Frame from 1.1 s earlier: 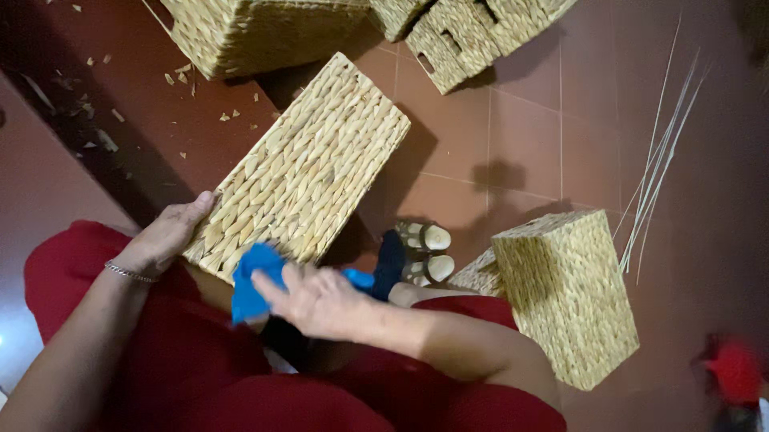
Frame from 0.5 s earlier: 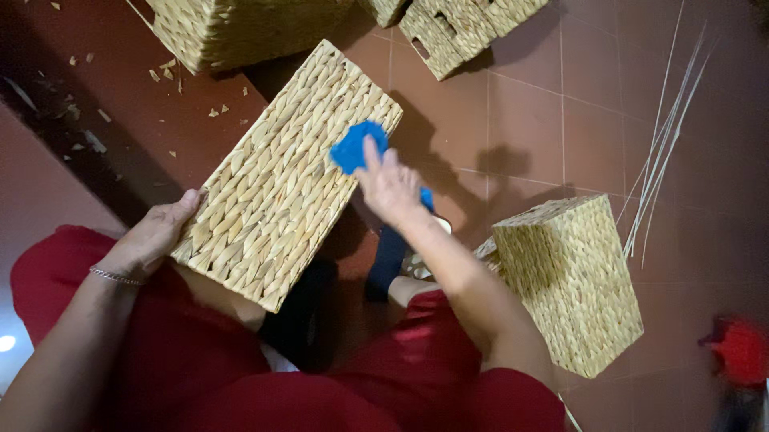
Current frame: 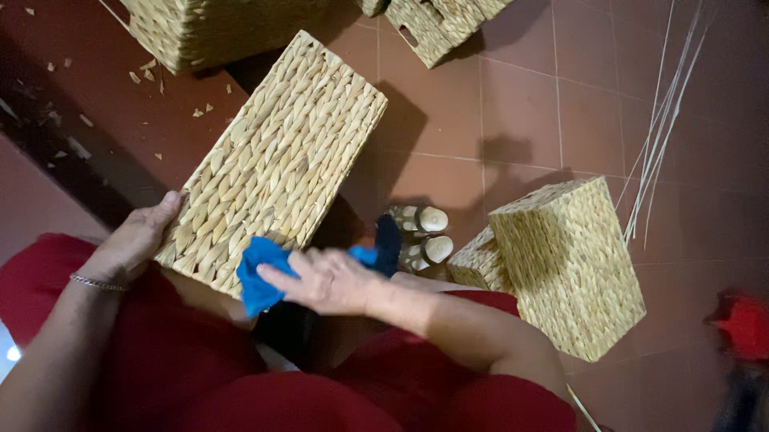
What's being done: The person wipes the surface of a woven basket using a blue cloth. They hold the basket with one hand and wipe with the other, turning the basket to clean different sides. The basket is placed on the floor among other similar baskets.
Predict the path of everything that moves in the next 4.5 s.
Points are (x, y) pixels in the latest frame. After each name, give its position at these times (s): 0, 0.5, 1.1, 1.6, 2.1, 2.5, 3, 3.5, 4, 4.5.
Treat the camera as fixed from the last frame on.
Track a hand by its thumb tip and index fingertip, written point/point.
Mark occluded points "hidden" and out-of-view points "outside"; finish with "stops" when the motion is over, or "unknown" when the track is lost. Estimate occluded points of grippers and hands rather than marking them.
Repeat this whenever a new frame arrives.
woven rectangular basket: (274, 168) (272, 173) (262, 173) (278, 178) (303, 176) (328, 125) (335, 118) (312, 115) (283, 132) (269, 161)
blue cloth: (264, 276) (324, 161) (255, 298) (298, 187) (397, 78) (306, 137) (493, 25) (409, 115) (323, 159) (337, 84)
left hand: (177, 192)/(201, 202) (178, 194)/(201, 201) (222, 133)/(230, 142) (272, 80)/(270, 111) (295, 86)/(294, 126) (279, 61)/(286, 97) (274, 70)/(282, 102) (208, 76)/(218, 123) (193, 119)/(211, 116) (170, 174)/(189, 161)
right hand: (289, 287)/(263, 266) (327, 189)/(333, 152) (281, 321)/(249, 293) (313, 212)/(300, 174) (387, 109)/(405, 64) (324, 158)/(308, 124) (471, 45)/(508, 1) (413, 138)/(422, 89) (331, 200)/(326, 139) (342, 117)/(347, 76)

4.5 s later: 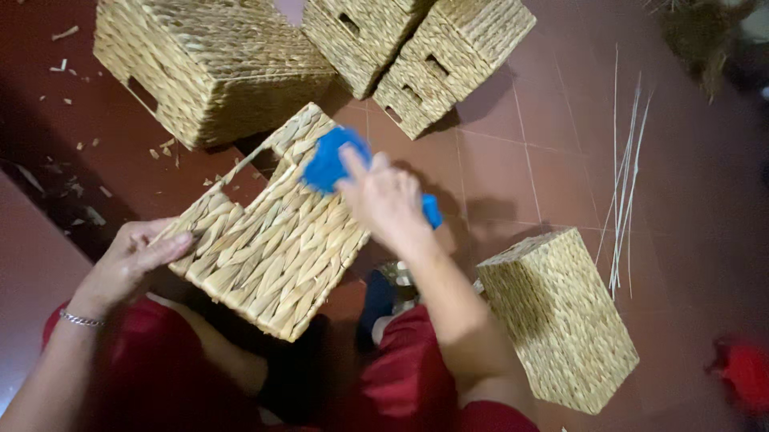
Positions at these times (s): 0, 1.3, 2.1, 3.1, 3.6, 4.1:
woven rectangular basket: (274, 224) (262, 206) (252, 212) stops
blue cloth: (335, 161) (204, 254) (319, 181) (311, 205) (295, 220) (304, 211)
left hand: (187, 238)/(203, 226) (144, 205)/(175, 206) (131, 204)/(162, 208) (129, 198)/(156, 211) (131, 202)/(156, 207) (129, 196)/(151, 216)
right hand: (340, 187)/(344, 154) (226, 279)/(242, 241) (317, 210)/(333, 182) (315, 239)/(324, 208) (306, 247)/(309, 220) (307, 248)/(311, 230)

